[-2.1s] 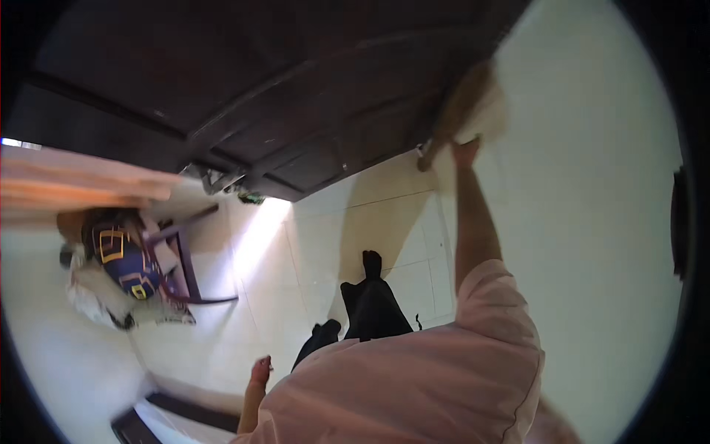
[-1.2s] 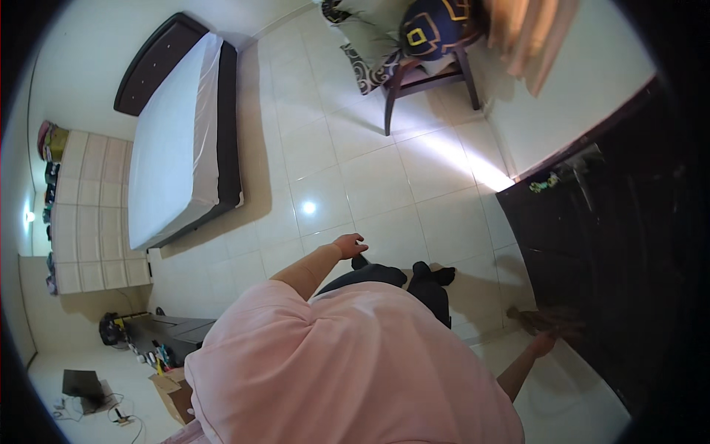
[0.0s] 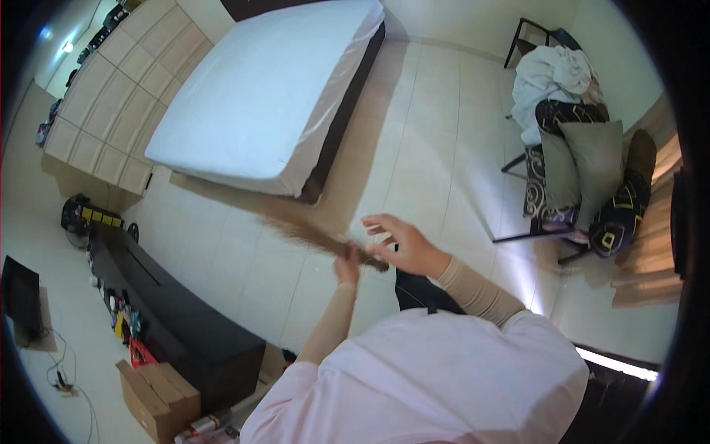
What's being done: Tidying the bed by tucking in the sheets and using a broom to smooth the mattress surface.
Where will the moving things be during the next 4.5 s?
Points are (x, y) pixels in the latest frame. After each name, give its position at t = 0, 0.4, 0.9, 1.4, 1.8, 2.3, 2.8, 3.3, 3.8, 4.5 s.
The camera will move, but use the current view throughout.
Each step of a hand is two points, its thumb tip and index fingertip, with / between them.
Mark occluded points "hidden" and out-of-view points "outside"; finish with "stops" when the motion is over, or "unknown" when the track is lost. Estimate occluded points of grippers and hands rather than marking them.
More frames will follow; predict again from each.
brown stick broom: (324, 241) (270, 208) (279, 156) (287, 131) (334, 62) (319, 51) (372, 26) (348, 21) (341, 2) (315, 21)
left hand: (355, 246)/(353, 245) (242, 219)/(253, 224) (230, 187)/(241, 189) (247, 164)/(250, 179) (306, 144)/(294, 154) (317, 127)/(309, 140) (312, 119)/(304, 131) (327, 62)/(322, 70) (327, 51)/(326, 62) (313, 26)/(309, 32)
right hand: (373, 246)/(368, 224) (376, 196)/(376, 175) (354, 142)/(345, 133) (328, 139)/(334, 131) (370, 84)/(383, 83) (360, 69)/(368, 68) (389, 48)/(401, 50) (378, 33)/(388, 35) (372, 15)/(379, 16) (380, 11)/(384, 11)

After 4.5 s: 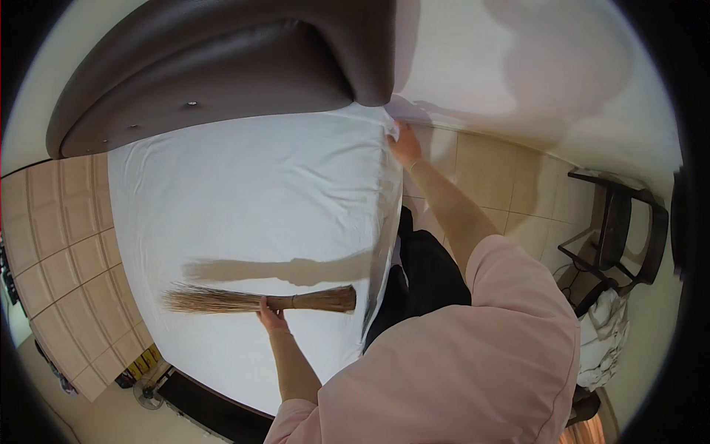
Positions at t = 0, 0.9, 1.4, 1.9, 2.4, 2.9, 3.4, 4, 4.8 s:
brown stick broom: (264, 302) (263, 274) stops
left hand: (263, 297)/(260, 299) (310, 260)/(300, 260) (352, 259)/(332, 244) (383, 251)/(338, 234) stops
right hand: (389, 134)/(397, 124) (390, 109)/(393, 110) (403, 116)/(404, 116) (402, 135)/(402, 136) (396, 134)/(398, 136) (394, 139)/(396, 138) (405, 138)/(401, 139) (402, 141)/(402, 133) (399, 117)/(398, 114)

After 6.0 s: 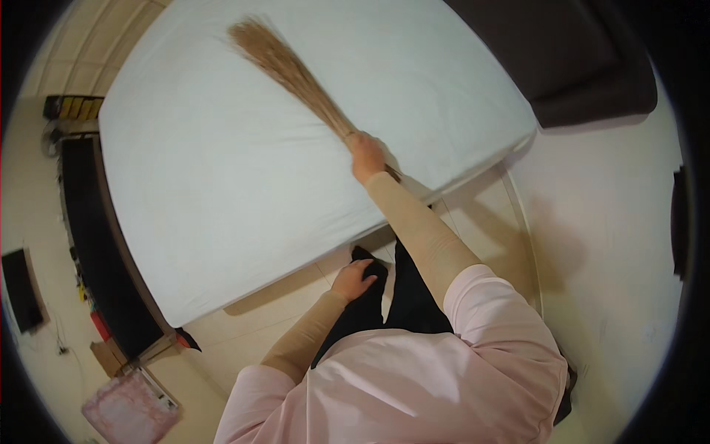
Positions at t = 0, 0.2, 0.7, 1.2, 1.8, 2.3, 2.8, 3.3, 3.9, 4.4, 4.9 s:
brown stick broom: (314, 98) (309, 124) (313, 181) (450, 139) (444, 108) (295, 255) (488, 142) (322, 267) (385, 111) (320, 70) (281, 79)
left hand: (377, 277)/(373, 259) (320, 266)/(313, 255) (321, 261)/(303, 245) (322, 279)/(301, 259) (325, 277)/(301, 260) (325, 277)/(302, 258) (306, 288)/(287, 267) (306, 288)/(286, 268) (308, 283)/(285, 268) (298, 202)/(263, 203) (299, 157)/(254, 163)
right hand: (351, 154)/(358, 136) (349, 187)/(353, 162) (396, 247)/(401, 224) (462, 221)/(471, 204) (474, 189)/(482, 177) (381, 247)/(372, 232) (465, 218)/(478, 207) (413, 271)/(409, 256) (413, 194)/(421, 178) (413, 117)/(416, 102) (358, 108)/(354, 95)

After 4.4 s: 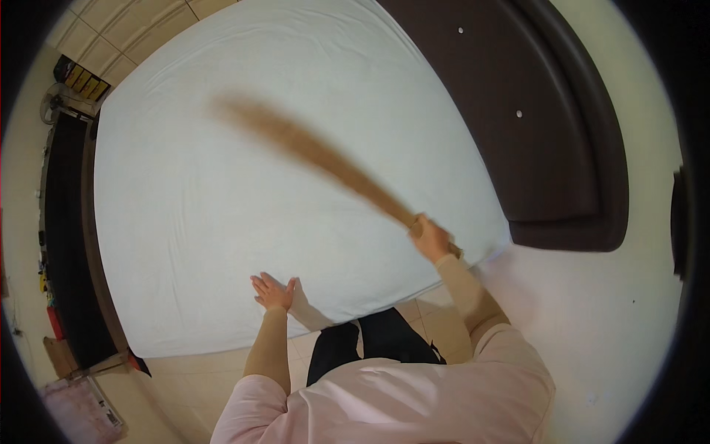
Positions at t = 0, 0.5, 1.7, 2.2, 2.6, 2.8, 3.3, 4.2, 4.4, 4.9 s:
brown stick broom: (344, 173) (305, 168) (245, 160) (323, 70) (218, 144) (285, 83) (298, 129) (345, 193) (275, 282) (456, 225)
left hand: (295, 282)/(260, 275) (302, 243)/(258, 236) (301, 242)/(255, 236) (302, 242)/(255, 236) (302, 243)/(255, 236) (302, 241)/(256, 236) (301, 239)/(254, 233) (278, 331)/(251, 333) (279, 347)/(257, 352) (274, 371)/(259, 370)
right hand: (412, 233)/(418, 220) (366, 213)/(364, 198) (322, 164)/(317, 146) (324, 119)/(330, 112) (285, 159)/(280, 145) (347, 139)/(348, 121) (347, 204)/(350, 186) (374, 281)/(380, 262) (362, 315)/(358, 300) (446, 306)/(460, 291)

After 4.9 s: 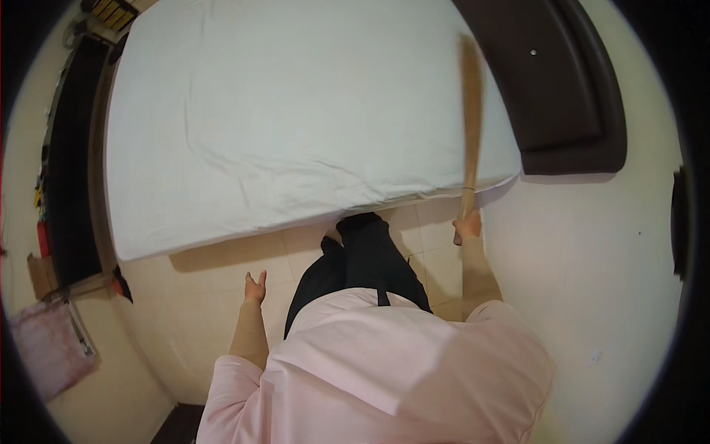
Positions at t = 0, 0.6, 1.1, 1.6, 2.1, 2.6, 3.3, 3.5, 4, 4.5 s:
brown stick broom: (472, 139) (392, 137) (330, 139) (269, 142) (281, 124) (176, 256) (165, 228) (140, 259) (200, 139) (128, 231)
left hand: (265, 271)/(247, 273) (263, 251)/(242, 247) (272, 230)/(254, 220) (248, 234)/(229, 224) (228, 238)/(211, 224) (192, 264)/(195, 269) (190, 259)/(183, 254) (166, 259)/(164, 262) (153, 241)/(146, 236) (145, 247)/(127, 244)
right hand: (456, 220)/(471, 207) (411, 227)/(418, 205) (409, 208)/(408, 185) (304, 200)/(306, 187) (298, 192)/(308, 179) (219, 294)/(218, 276) (186, 286)/(189, 269) (174, 282)/(174, 266) (192, 179)/(200, 175) (151, 237)/(150, 226)

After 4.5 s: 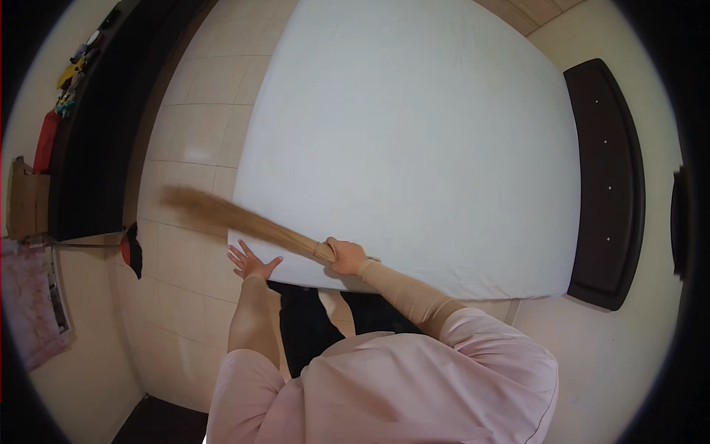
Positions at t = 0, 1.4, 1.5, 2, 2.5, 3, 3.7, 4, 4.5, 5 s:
brown stick broom: (272, 233) (387, 179) (360, 138) (317, 70) (373, 76) (357, 31) outside (385, 9) (355, 31) (369, 5)
left hand: (281, 262)/(238, 240) (154, 273)/(152, 275) (148, 245)/(145, 245) (146, 147)/(146, 148) (152, 109)/(150, 111) (221, 22)/(221, 24) (310, 8)/(325, 2) unknown
right hand: (333, 265)/(329, 248) (327, 182)/(343, 194) (299, 159)/(319, 168) (302, 145)/(317, 141) (313, 89)/(327, 100) (308, 70)/(321, 72) (326, 3)/(339, 9) (340, 19)/(353, 23) (280, 26)/(293, 36) (291, 3)/(299, 7)

